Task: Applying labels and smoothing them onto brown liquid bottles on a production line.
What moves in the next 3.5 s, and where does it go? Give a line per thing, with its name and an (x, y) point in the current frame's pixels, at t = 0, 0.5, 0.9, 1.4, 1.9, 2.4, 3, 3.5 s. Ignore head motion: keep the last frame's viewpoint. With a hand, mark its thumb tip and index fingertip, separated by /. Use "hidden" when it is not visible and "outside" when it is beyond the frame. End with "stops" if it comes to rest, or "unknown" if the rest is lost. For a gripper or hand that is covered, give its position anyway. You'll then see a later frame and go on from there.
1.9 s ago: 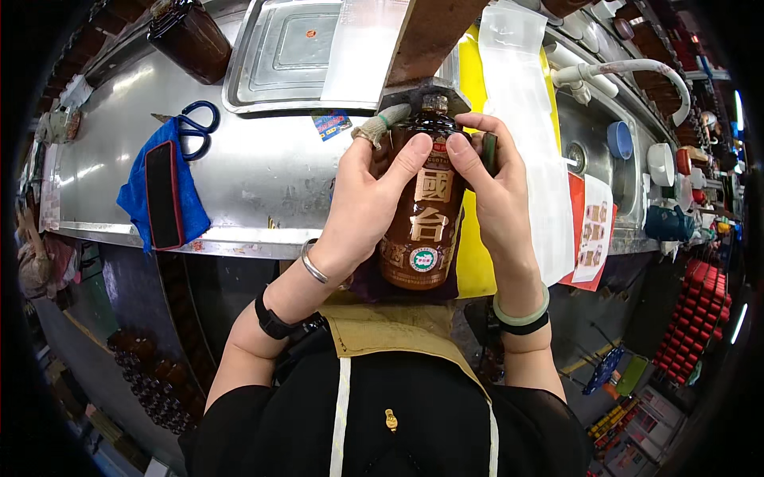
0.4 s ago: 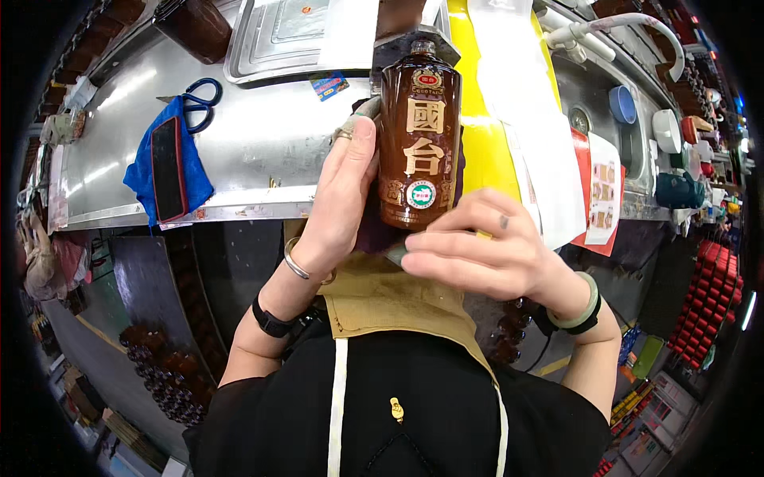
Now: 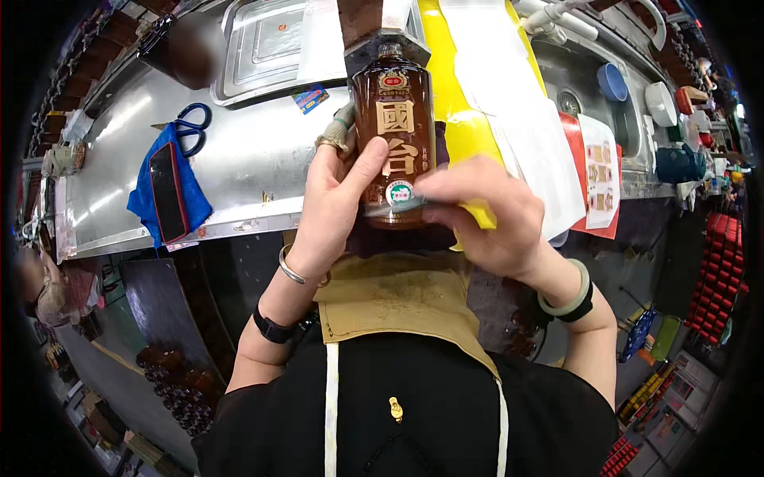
dark green squeegee card: (412, 205) (456, 121) (413, 128) (385, 43) (385, 112) (471, 121) (453, 148) (454, 148)
left hand: (380, 142)/(368, 109) (386, 146)/(365, 106) (337, 132)/(348, 110) (278, 135)/(316, 109) (273, 137)/(318, 108) (424, 226)/(412, 149) (400, 200)/(385, 138) (413, 180)/(415, 114)
right hand: (428, 205)/(425, 181) (452, 122)/(472, 95) (430, 105)/(423, 76) (386, 73)/(380, 52) (419, 140)/(398, 136) (469, 112)/(474, 93) (458, 134)/(460, 114) (456, 135)/(454, 115)

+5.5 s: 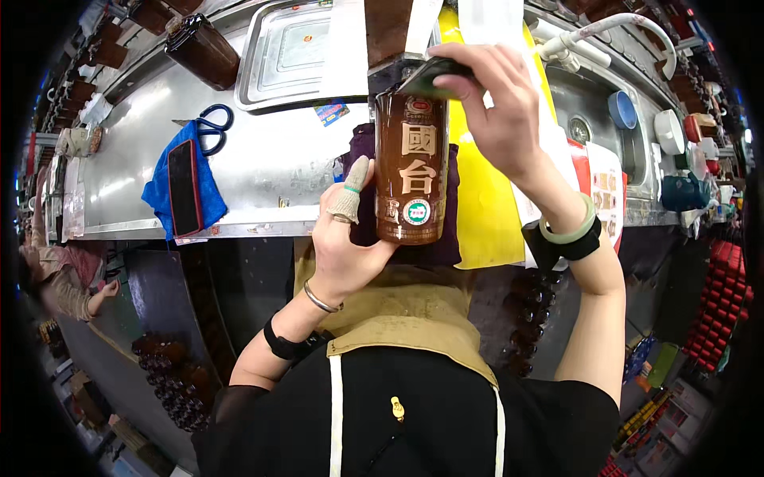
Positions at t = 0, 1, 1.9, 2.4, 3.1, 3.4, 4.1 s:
dark green squeegee card: (434, 79) (522, 148) (392, 216) (381, 254) (541, 127) (518, 120) (466, 64)
left hand: (395, 224)/(361, 159) (408, 221)/(433, 174) (394, 227)/(368, 173) (397, 229)/(367, 168) (423, 206)/(425, 124) (444, 199)/(443, 122) (427, 169)/(408, 99)
right hand: (443, 79)/(437, 60) (532, 141)/(550, 113) (429, 242)/(390, 229) (410, 245)/(383, 240) (543, 123)/(563, 105) (520, 116)/(537, 97) (466, 50)/(470, 31)

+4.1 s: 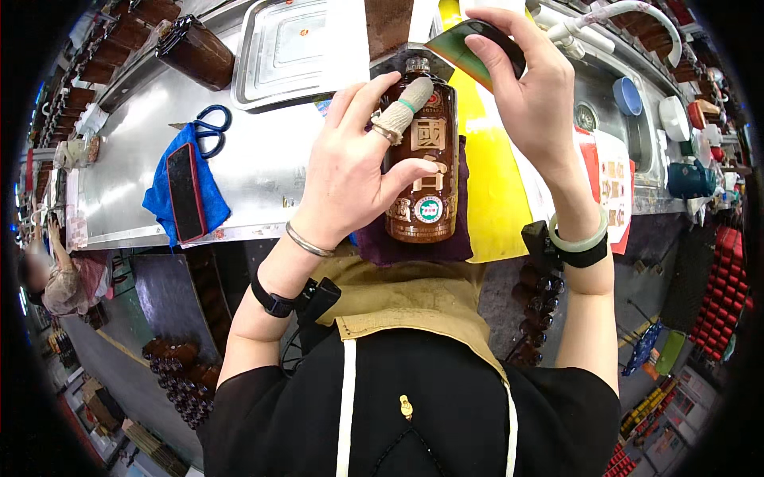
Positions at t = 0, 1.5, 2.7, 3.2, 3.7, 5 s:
dark green squeegee card: (473, 52) (458, 133) (424, 228) (406, 275) (421, 254) (455, 211)
left hand: (436, 164)/(413, 91) (406, 216)/(375, 158) (398, 221)/(376, 164) (400, 215)/(371, 154) (392, 215)/(378, 155) (397, 217)/(386, 168)
right hand: (472, 39)/(475, 18) (467, 144)/(458, 134) (443, 228)/(430, 221) (440, 272)/(419, 268) (429, 276)/(409, 275) (466, 225)/(460, 207)

